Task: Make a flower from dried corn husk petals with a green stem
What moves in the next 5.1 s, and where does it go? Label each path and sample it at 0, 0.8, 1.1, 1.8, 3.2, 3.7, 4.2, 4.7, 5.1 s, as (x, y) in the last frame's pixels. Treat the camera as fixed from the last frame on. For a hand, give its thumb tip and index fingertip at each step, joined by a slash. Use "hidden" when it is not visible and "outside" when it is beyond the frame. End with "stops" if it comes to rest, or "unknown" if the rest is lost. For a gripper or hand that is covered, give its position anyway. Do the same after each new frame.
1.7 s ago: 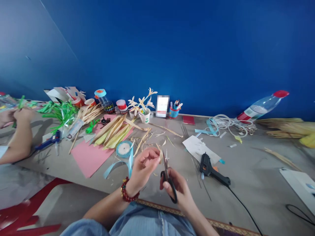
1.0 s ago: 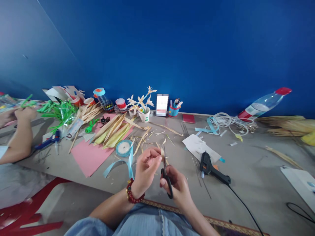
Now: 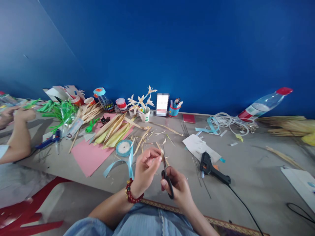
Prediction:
black-handled scissors: (166, 174) (166, 174) (167, 174) (170, 171) (184, 160) (185, 161) (185, 165) (183, 167) (182, 167)
small corn husk petal: (162, 153) (162, 154) (161, 154) (161, 153) (162, 133) stops
left hand: (160, 156)/(160, 162) (160, 156)/(160, 162) (160, 156)/(160, 163) (159, 155)/(158, 158) (162, 137)/(161, 141) (159, 135)/(159, 138) (149, 155)/(150, 155) (139, 143)/(140, 144) (132, 142)/(133, 141)
right hand: (161, 181)/(167, 182) (161, 180)/(169, 183) (161, 180)/(170, 183) (166, 178)/(168, 180) (172, 164)/(177, 163) (173, 166)/(179, 165) (175, 169)/(179, 170) (172, 170)/(177, 171) (171, 172)/(177, 171)

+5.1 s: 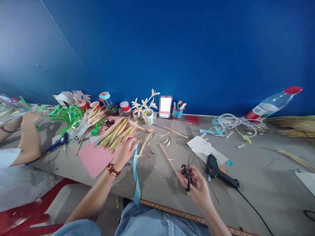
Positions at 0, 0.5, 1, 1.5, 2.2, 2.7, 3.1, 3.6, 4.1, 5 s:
black-handled scissors: (188, 170) (181, 170) (177, 168) (177, 172) (180, 174) (180, 181) (169, 180) (168, 177) stops
small corn husk petal: (136, 142) (141, 155) (156, 169) (165, 168) (163, 161) (157, 154) (157, 154) (158, 155) (156, 154) (152, 154)
left hand: (137, 144)/(137, 143) (138, 154)/(139, 158) (151, 168)/(154, 167) (147, 158)/(157, 157) (166, 164)/(162, 168) (153, 153)/(150, 154) (156, 154)/(154, 155) (158, 155)/(155, 158) (156, 154)/(153, 159) (152, 156)/(151, 159)
right hand: (176, 174)/(182, 174) (171, 173)/(176, 174) (166, 176)/(168, 171) (166, 176)/(171, 173) (169, 176)/(172, 173) (171, 188)/(176, 184) (166, 189)/(169, 187) (165, 183)/(171, 184) (164, 183)/(170, 184) (161, 183)/(171, 185)

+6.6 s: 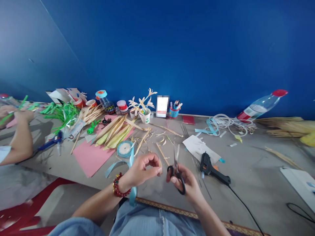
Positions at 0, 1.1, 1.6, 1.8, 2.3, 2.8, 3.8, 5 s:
black-handled scissors: (176, 170) (181, 163) (182, 164) (180, 164) (174, 182) (170, 179) (170, 180) (182, 167)
small corn husk petal: (160, 172) (163, 170) (164, 168) (165, 167) (162, 163) (162, 163) (161, 164) (166, 167)
left hand: (159, 170)/(159, 171) (160, 169)/(160, 167) (156, 161)/(158, 165) (164, 166)/(162, 169) (158, 160)/(155, 165) (159, 161)/(158, 163) (160, 162)/(159, 165) (166, 165)/(164, 169)
right hand: (170, 178)/(171, 176) (168, 167)/(171, 164) (168, 166)/(172, 164) (167, 166)/(172, 164) (174, 192)/(173, 189) (168, 191)/(173, 185) (168, 190)/(176, 187) (167, 169)/(173, 165)

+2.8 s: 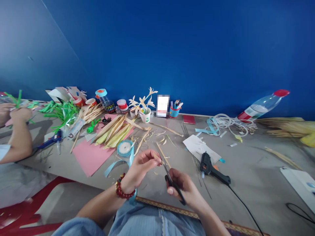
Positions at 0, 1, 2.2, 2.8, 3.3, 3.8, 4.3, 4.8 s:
black-handled scissors: (170, 179) (170, 180) (182, 167) (170, 178) (170, 178) (172, 179) (180, 164) (181, 165)
small corn husk petal: (162, 163) (162, 163) (166, 167) (163, 165) (163, 165) (163, 164) (168, 171) (167, 171)
left hand: (160, 161)/(158, 163) (160, 162)/(159, 165) (166, 165)/(164, 168) (162, 162)/(160, 166) (161, 163)/(160, 166) (162, 162)/(161, 167) (168, 172)/(167, 175) (163, 170)/(164, 174)
right hand: (168, 191)/(173, 185) (168, 190)/(176, 186) (167, 169)/(174, 164) (168, 189)/(174, 185) (168, 191)/(176, 185) (168, 186)/(177, 185) (169, 172)/(173, 163) (168, 171)/(172, 166)

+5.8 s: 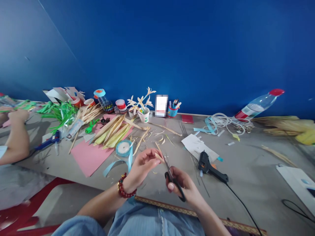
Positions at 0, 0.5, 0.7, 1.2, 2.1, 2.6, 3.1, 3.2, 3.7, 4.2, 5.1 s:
black-handled scissors: (170, 175) (171, 176) (171, 176) (171, 178) (181, 166) (180, 164) (181, 166) (179, 165) (179, 161) (177, 162) (181, 163)
small corn husk petal: (159, 158) (160, 158) (160, 159) (160, 159) (162, 162) (163, 163) (154, 160) (154, 160) (156, 165) (156, 166) (161, 164)
left hand: (161, 159)/(160, 161) (161, 160)/(159, 161) (161, 160)/(160, 162) (161, 161)/(160, 162) (162, 161)/(160, 165) (160, 159)/(160, 164) (155, 157)/(151, 161) (155, 157)/(152, 161) (156, 161)/(151, 164) (156, 164)/(152, 166) (162, 169)/(160, 171)
right hand: (168, 186)/(171, 183) (169, 190)/(173, 185) (170, 189)/(175, 184) (169, 189)/(174, 185) (169, 172)/(172, 164) (167, 167)/(173, 163) (177, 169)/(186, 173) (179, 168)/(187, 170) (179, 165)/(186, 163) (180, 168)/(184, 167) (163, 160)/(166, 164)

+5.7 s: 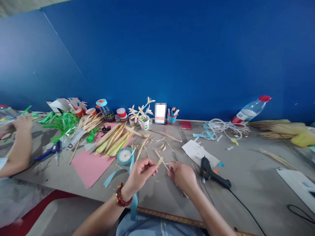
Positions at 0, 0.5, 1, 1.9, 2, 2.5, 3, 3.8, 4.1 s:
small corn husk petal: (160, 161) (160, 162) (166, 167) (164, 178) (165, 178) (164, 172) (165, 177) (160, 141) (160, 140)
thin wooden stick: (168, 170) (166, 169) (159, 164) (162, 171) (163, 169) (160, 169) (165, 166) (184, 163) (189, 162)
left hand: (157, 166)/(158, 170) (157, 165)/(157, 170) (159, 171)/(159, 177) (160, 177)/(161, 183) (159, 178)/(159, 183) (159, 176)/(157, 181) (157, 177)/(156, 183) (157, 143)/(157, 147) (158, 145)/(157, 148)
right hand: (172, 170)/(172, 173) (171, 173)/(171, 175) (165, 169)/(165, 179) (165, 173)/(172, 195) (168, 173)/(176, 196) (163, 180)/(167, 190) (172, 171)/(179, 194) (183, 172)/(185, 183) (188, 171)/(189, 183)

